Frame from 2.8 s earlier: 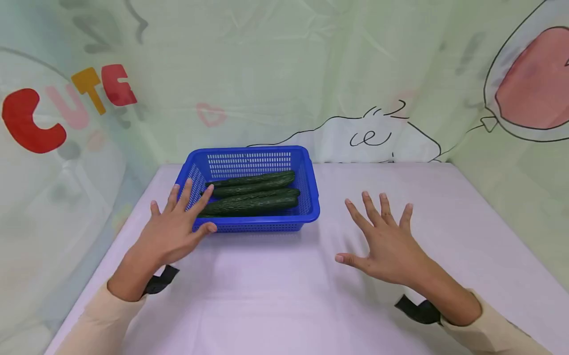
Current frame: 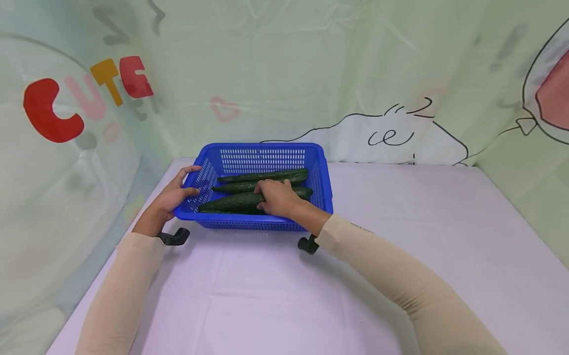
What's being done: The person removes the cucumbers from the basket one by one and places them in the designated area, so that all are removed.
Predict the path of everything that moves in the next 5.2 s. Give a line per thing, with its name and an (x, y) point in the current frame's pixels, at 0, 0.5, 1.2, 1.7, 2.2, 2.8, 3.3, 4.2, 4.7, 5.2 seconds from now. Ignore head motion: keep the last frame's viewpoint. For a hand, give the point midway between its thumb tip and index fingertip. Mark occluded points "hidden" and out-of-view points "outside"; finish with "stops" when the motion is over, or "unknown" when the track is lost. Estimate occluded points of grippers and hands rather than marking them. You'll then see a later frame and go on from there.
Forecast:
dark green cucumber: (254, 199) (255, 197) (260, 191) (273, 178) (338, 150) (369, 150) (378, 158) (367, 173) stops
right hand: (269, 199) (267, 194) (274, 185) (293, 171) (357, 148) (388, 149) (392, 156) (386, 171) (378, 161) (328, 173)

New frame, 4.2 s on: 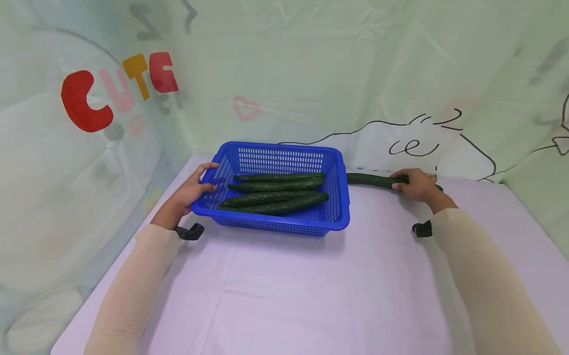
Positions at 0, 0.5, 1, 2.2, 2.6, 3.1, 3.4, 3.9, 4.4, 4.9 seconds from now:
dark green cucumber: hidden hidden hidden hidden hidden hidden (275, 212) (277, 210) (277, 205) (282, 198)
right hand: (406, 180) (398, 170) (347, 179) (305, 223) (301, 218) (295, 213) (294, 213) (294, 214) (298, 200) (304, 190)

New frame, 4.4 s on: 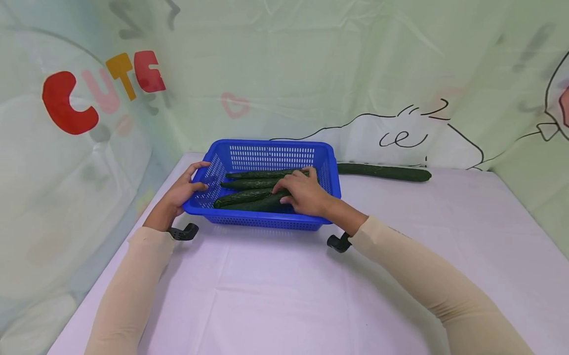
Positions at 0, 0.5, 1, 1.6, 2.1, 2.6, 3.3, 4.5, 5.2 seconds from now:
dark green cucumber: (269, 201) (273, 194) (285, 179) (380, 153) (396, 161) (387, 172) (380, 180) stops
right hand: (290, 196) (295, 186) (315, 172) (407, 152) (420, 161) (402, 169) (400, 178) (399, 181) (343, 182)

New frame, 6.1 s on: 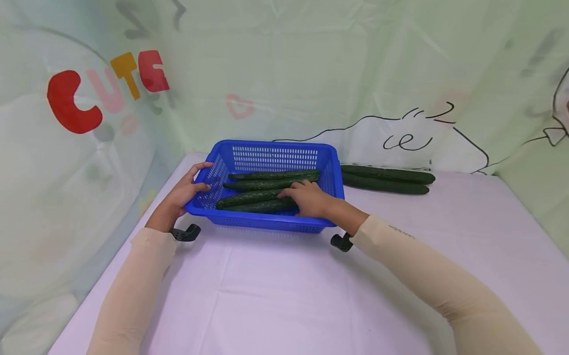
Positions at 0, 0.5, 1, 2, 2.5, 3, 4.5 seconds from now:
dark green cucumber: (276, 204) (276, 210) (275, 211) (273, 206) (275, 206) (275, 204) (283, 181)
right hand: (299, 207) (299, 211) (300, 209) (295, 201) (289, 207) (290, 207) (305, 175)

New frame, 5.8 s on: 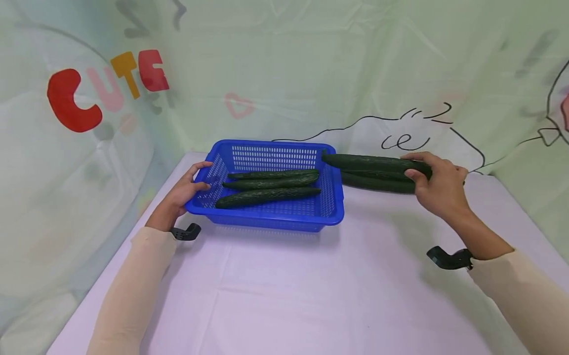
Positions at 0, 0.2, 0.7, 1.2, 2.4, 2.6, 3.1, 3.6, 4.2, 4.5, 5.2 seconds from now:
dark green cucumber: (378, 164) (395, 166) (396, 187) (387, 192) (383, 190) stops
right hand: (418, 165) (436, 167) (416, 184) (396, 191) (395, 189) (395, 190) (394, 192) (346, 177) (294, 202) (294, 200) (299, 200)

